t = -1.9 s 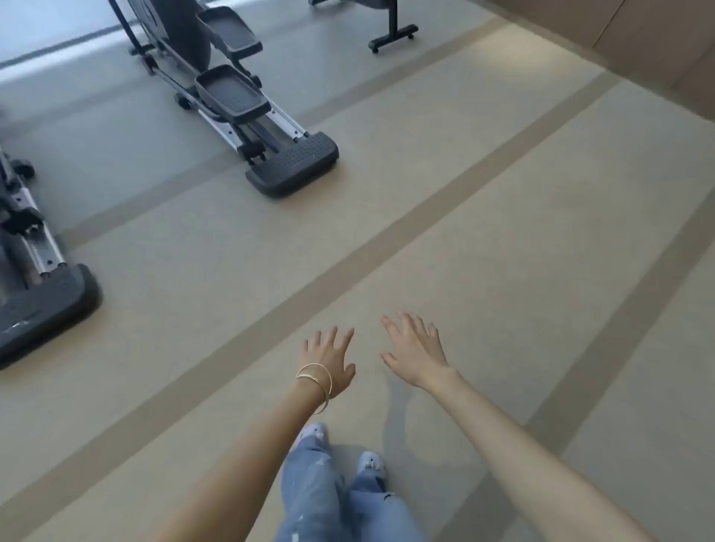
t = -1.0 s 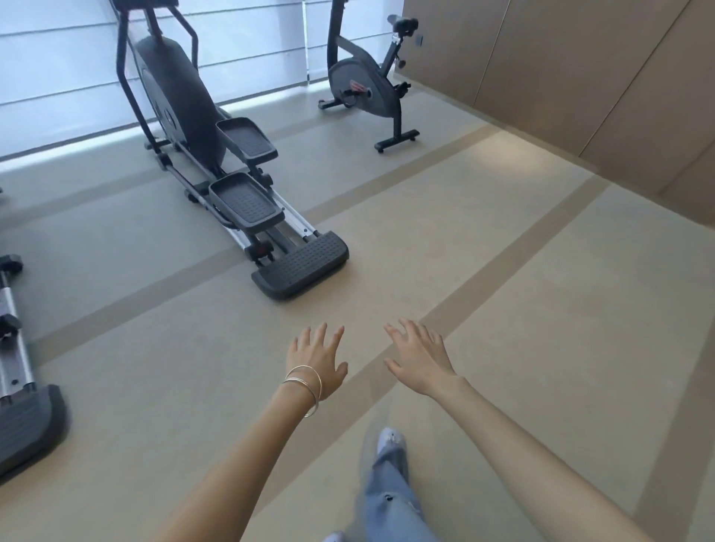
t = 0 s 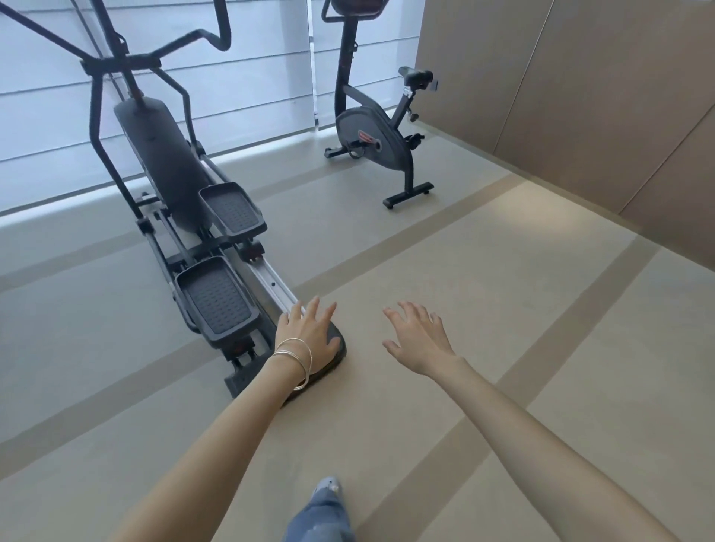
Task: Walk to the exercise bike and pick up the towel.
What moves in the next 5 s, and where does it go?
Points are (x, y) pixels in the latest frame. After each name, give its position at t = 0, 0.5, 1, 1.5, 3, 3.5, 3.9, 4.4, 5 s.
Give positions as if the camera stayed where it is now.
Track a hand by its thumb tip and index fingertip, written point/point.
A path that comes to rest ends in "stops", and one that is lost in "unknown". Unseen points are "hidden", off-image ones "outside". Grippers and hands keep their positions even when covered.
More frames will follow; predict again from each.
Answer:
left hand: (340, 331)/(334, 295) (357, 252)/(354, 226) (403, 196)/(395, 177) (371, 148)/(363, 136) (270, 16)/outside outside outside outside outside
right hand: (385, 337)/(388, 304) (387, 253)/(388, 231) (425, 191)/(421, 176) (394, 150)/(389, 140) (284, 15)/(274, 2) outside outside outside outside

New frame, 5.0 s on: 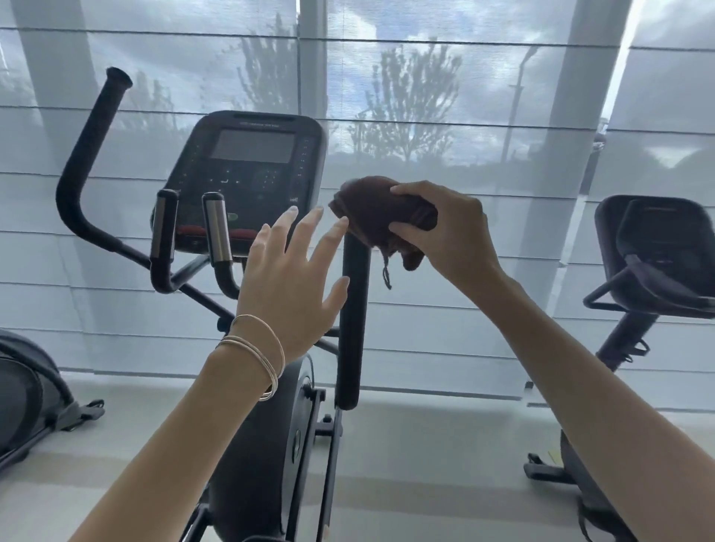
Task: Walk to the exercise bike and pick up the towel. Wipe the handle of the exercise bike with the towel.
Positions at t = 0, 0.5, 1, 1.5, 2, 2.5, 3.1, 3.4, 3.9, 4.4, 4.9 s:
brown towel: (383, 215) outside outside outside outside outside outside (698, 297) outside outside outside
left hand: (343, 274)/(335, 223) (624, 530)/(614, 450) outside outside (675, 475)/(671, 440) (701, 397)/(699, 370) (664, 310)/(668, 290) (666, 290)/(666, 271) (696, 295)/(683, 288) (693, 299)/(677, 293) (693, 301)/(676, 294)
right hand: (392, 227)/(394, 191) outside outside outside outside outside outside (701, 297)/(706, 286) outside outside outside

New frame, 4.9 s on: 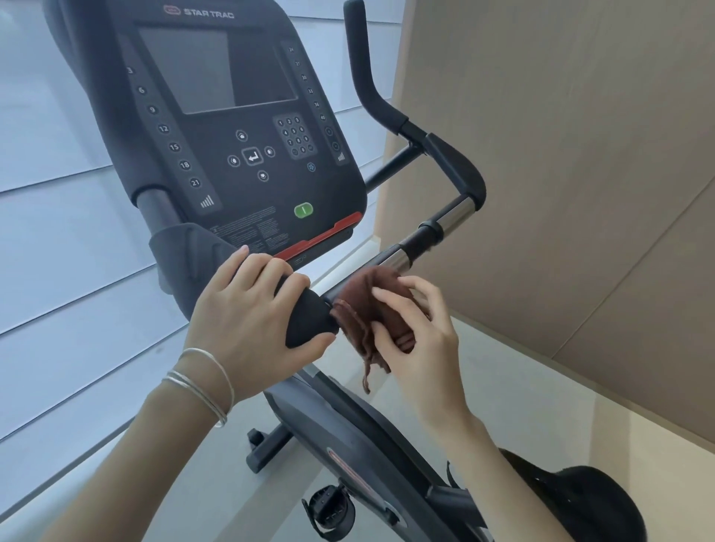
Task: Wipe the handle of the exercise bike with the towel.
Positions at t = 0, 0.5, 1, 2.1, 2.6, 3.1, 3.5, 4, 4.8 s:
brown towel: (374, 311) (402, 319) (391, 320) (383, 288) (378, 274) (358, 285) (387, 270) (403, 292) (404, 304)
left hand: (330, 328)/(294, 298) (328, 327)/(296, 294) (328, 324)/(296, 290) (331, 326)/(299, 292) (309, 300)/(275, 294) (312, 309)/(272, 299) (310, 308)/(270, 298) (312, 308)/(275, 296) (322, 300)/(292, 292)
right hand: (375, 323)/(373, 291) (399, 323)/(404, 296) (391, 305)/(398, 287) (386, 287)/(386, 258) (384, 263)/(373, 242) (344, 280)/(346, 254) (375, 254)/(375, 237) (400, 291)/(399, 263) (399, 298)/(405, 284)

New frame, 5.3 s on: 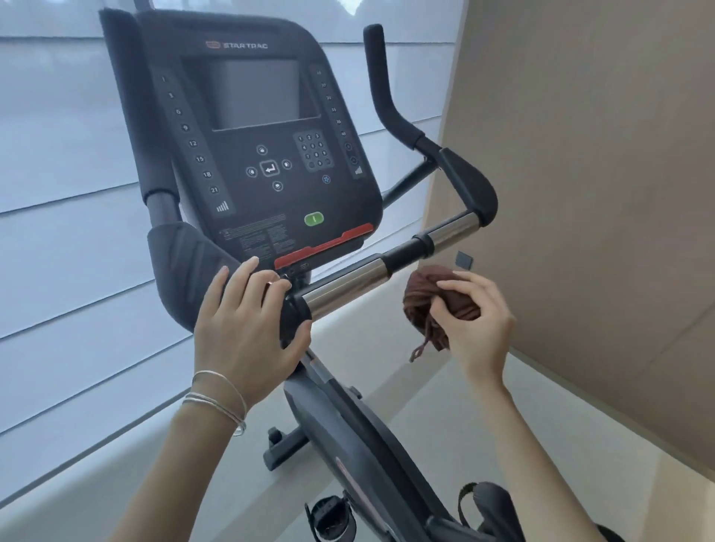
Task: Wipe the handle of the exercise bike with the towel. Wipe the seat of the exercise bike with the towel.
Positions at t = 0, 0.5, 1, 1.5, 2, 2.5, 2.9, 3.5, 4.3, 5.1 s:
brown towel: (438, 302) (578, 541) outside hidden outside outside outside outside (579, 271) (478, 221)
left hand: (306, 318)/(280, 298) (446, 491)/(435, 425) outside unknown
right hand: (436, 300)/(438, 284) (571, 530)/(590, 485) outside unknown

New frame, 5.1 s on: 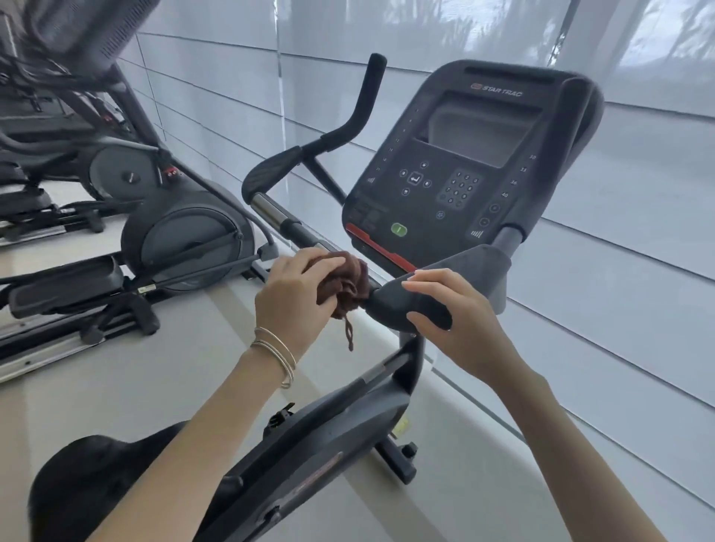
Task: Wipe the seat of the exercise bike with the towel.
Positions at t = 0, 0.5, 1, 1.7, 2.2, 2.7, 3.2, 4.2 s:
brown towel: (340, 283) (340, 287) (335, 297) (334, 259) (340, 249) (338, 247) (352, 270) (303, 279)
left hand: (331, 291)/(338, 259) (341, 306)/(333, 270) (348, 317)/(327, 284) (340, 257)/(358, 245) (345, 252)/(365, 246) (335, 251)/(354, 245) (347, 271)/(364, 263) (312, 284)/(300, 265)
right hand: (410, 315)/(404, 286) (390, 303)/(396, 291) (391, 300)/(398, 289) (380, 314)/(397, 291) (380, 315)/(395, 291) (379, 318)/(394, 293) (378, 313)/(394, 294) (377, 312)/(395, 291)

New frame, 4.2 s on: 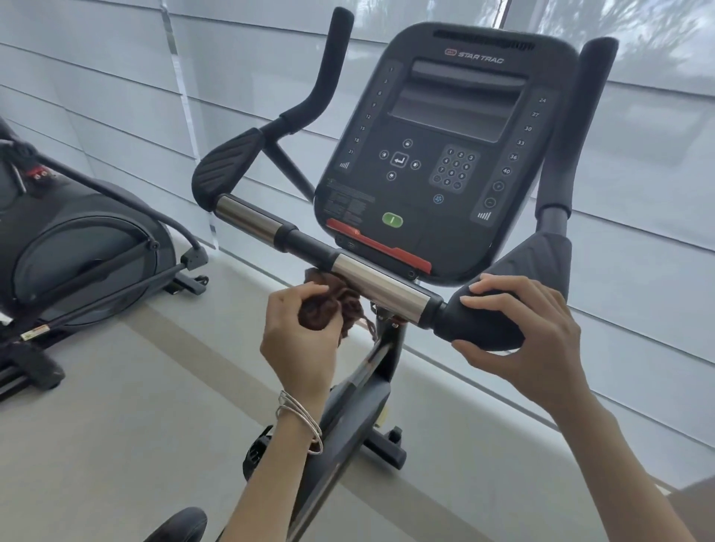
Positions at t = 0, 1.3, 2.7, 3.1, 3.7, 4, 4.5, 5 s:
brown towel: (332, 303) outside outside outside outside outside outside outside
left hand: (343, 306)/(325, 285) outside outside outside outside outside outside outside
right hand: (455, 332)/(466, 302) (383, 488)/(380, 445) outside outside outside outside outside outside

